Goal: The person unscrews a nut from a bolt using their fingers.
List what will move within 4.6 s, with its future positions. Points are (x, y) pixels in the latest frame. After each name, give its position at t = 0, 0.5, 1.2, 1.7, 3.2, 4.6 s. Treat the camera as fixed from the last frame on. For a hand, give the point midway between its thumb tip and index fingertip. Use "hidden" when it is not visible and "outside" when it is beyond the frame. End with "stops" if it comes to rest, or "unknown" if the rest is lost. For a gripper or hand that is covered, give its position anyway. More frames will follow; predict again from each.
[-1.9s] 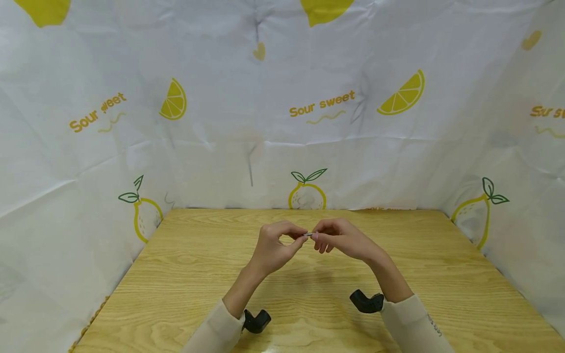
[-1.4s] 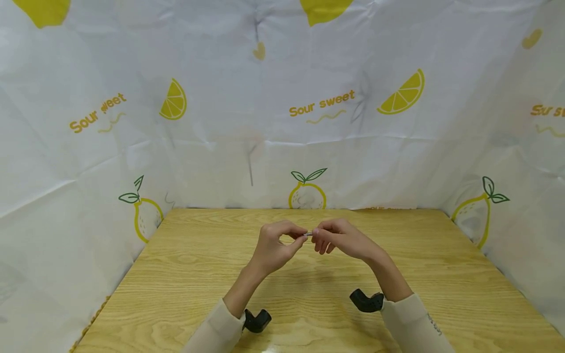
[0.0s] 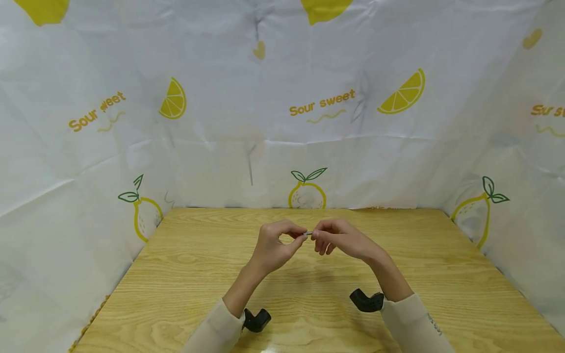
small silver bolt: (309, 233) (309, 233) (309, 233) (310, 232) (296, 241) (291, 248)
left hand: (314, 236) (314, 236) (313, 235) (313, 235) (302, 242) (296, 251)

